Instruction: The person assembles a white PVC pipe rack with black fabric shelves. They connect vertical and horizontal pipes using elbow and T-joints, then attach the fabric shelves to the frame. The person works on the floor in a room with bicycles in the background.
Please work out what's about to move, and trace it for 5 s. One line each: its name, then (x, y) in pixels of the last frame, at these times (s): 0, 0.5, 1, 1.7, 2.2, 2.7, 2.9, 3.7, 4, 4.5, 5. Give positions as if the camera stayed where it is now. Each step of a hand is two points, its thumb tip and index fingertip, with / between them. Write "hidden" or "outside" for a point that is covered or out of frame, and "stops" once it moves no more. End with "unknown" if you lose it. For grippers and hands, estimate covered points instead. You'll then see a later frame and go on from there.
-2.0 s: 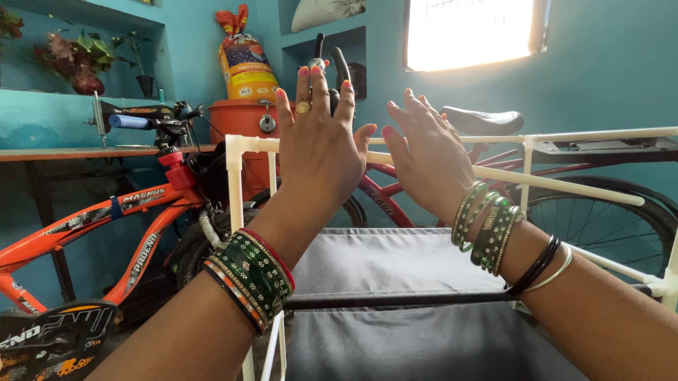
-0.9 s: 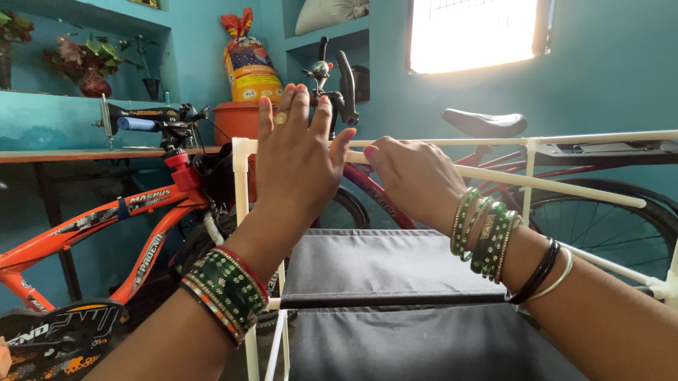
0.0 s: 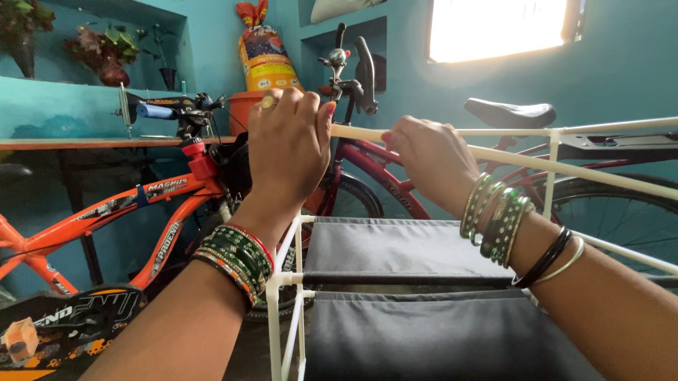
long white PVC pipe: (493, 155) (481, 153) (482, 155) (486, 155) (488, 149) (483, 156) (481, 155) (477, 158) (474, 155) (484, 160) (483, 172)
left hand: (331, 104)/(317, 108) (312, 107)/(305, 112) (298, 115)/(293, 125) (296, 115)/(290, 125) (296, 117)/(290, 128) (293, 116)/(287, 126) stops
right hand: (391, 143)/(389, 142) (393, 138)/(394, 139) (399, 148)/(401, 152) (379, 142)/(377, 134) (371, 145)/(378, 134) (367, 142)/(380, 160) (366, 144)/(379, 153) (375, 134)/(373, 157) (366, 144)/(375, 138) (373, 145)/(377, 162) (370, 157)/(387, 152)

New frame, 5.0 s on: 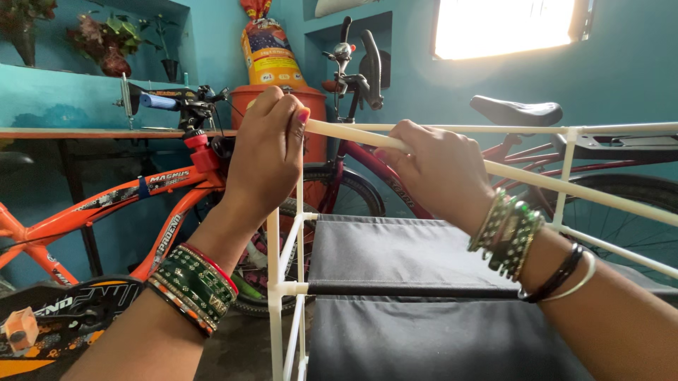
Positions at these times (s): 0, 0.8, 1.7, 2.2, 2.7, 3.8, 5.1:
long white PVC pipe: (498, 169) (477, 192) (512, 168) (601, 207) outside outside outside
left hand: (302, 112)/(297, 117) (300, 113)/(299, 119) (363, 215)/(348, 228) (395, 240)/(383, 247) outside/(677, 343) outside (581, 380)/(602, 348)
right hand: (381, 153)/(398, 148) (393, 174)/(402, 163) (478, 175)/(478, 149) (626, 179)/(623, 166) outside outside outside

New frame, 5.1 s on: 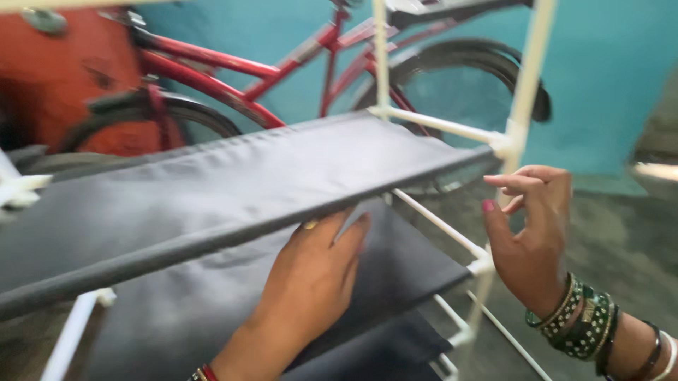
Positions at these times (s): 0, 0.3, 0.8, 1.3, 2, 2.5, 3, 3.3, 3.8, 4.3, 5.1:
left hand: (353, 254)/(364, 220) (235, 268)/(249, 234) unknown
right hand: (484, 201)/(484, 178) (244, 175)/(220, 134) outside outside outside outside outside outside outside outside outside

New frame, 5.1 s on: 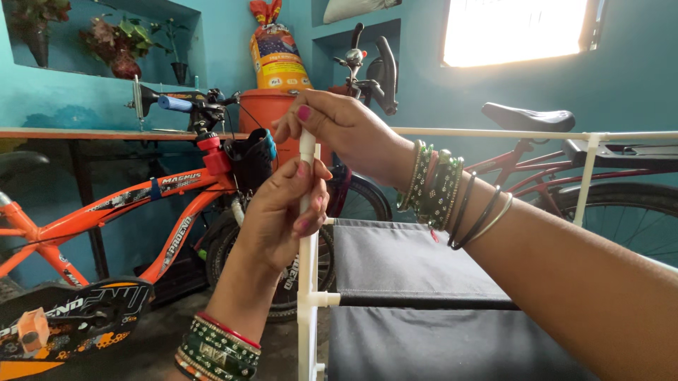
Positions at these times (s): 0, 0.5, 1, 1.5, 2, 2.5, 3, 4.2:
short white PVC pipe: (305, 217) (312, 217) (310, 216) (310, 218) (312, 220) (312, 221) (307, 224) (315, 228)
white plastic corner connector: (307, 137) (316, 137) (317, 127) (316, 130) (320, 131) (319, 129) (313, 132) (360, 155)
left hand: (303, 158)/(327, 169) (321, 162)/(312, 171) (323, 159)/(315, 170) (300, 158)/(321, 169) (322, 171)/(315, 178) (328, 179)/(313, 184) (313, 179)/(317, 172) (333, 166)/(318, 148)
right hand: (302, 111)/(292, 131) (309, 110)/(297, 130) (294, 126)/(313, 115) (302, 123)/(298, 127) (300, 122)/(295, 128) (301, 124)/(297, 124) (297, 122)/(292, 121) (343, 156)/(337, 155)

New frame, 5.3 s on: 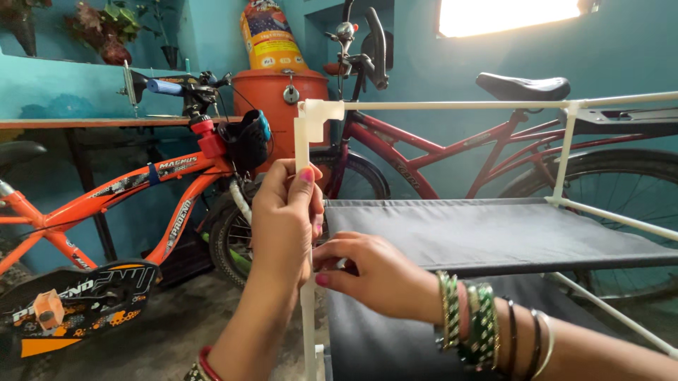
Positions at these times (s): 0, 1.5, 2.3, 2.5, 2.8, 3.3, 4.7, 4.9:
short white PVC pipe: (304, 190) (297, 198) (286, 186) (286, 179) (293, 179) (278, 166) outside outside
left hand: (308, 171)/(316, 177) (324, 221)/(296, 195) (288, 212)/(293, 193) (289, 207)/(280, 195) (293, 208)/(295, 187) (295, 193)/(283, 191) outside/(641, 361) outside
right hand: (315, 281)/(308, 260) (316, 278)/(311, 261) (304, 262)/(303, 244) (300, 255)/(299, 237) (304, 246)/(302, 231) (298, 238)/(298, 223) (667, 343)/(655, 304) outside

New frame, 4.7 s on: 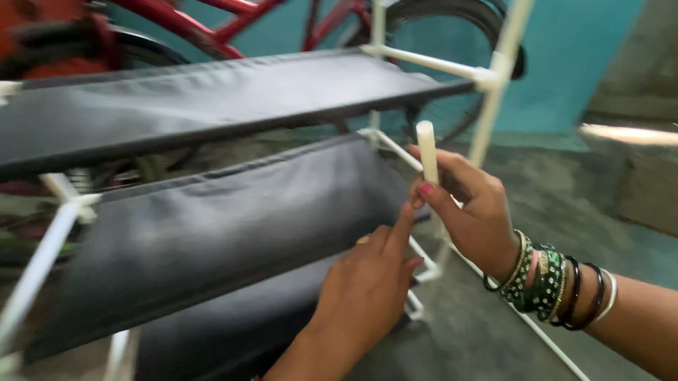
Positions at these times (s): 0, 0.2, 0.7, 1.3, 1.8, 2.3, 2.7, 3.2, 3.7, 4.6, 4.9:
short white PVC pipe: (428, 164) (523, 210) (542, 314) (546, 328) outside outside hidden hidden hidden hidden hidden
short white PVC pipe: (514, 26) (514, 26) (514, 26) (514, 26) (514, 26) (514, 26) (514, 26) (514, 26) outside outside outside
left hand: (420, 265)/(405, 210) (493, 293)/(494, 242) (521, 340)/(518, 297) (522, 305)/(521, 270) (613, 112)/(661, 63) (473, 4)/outside outside outside outside outside (566, 2)/(570, 2)
right hand: (422, 186)/(415, 149) (514, 230)/(510, 200) (542, 323)/(545, 313) (531, 318)/(530, 307) (556, 98)/(558, 82) outside outside outside outside outside outside

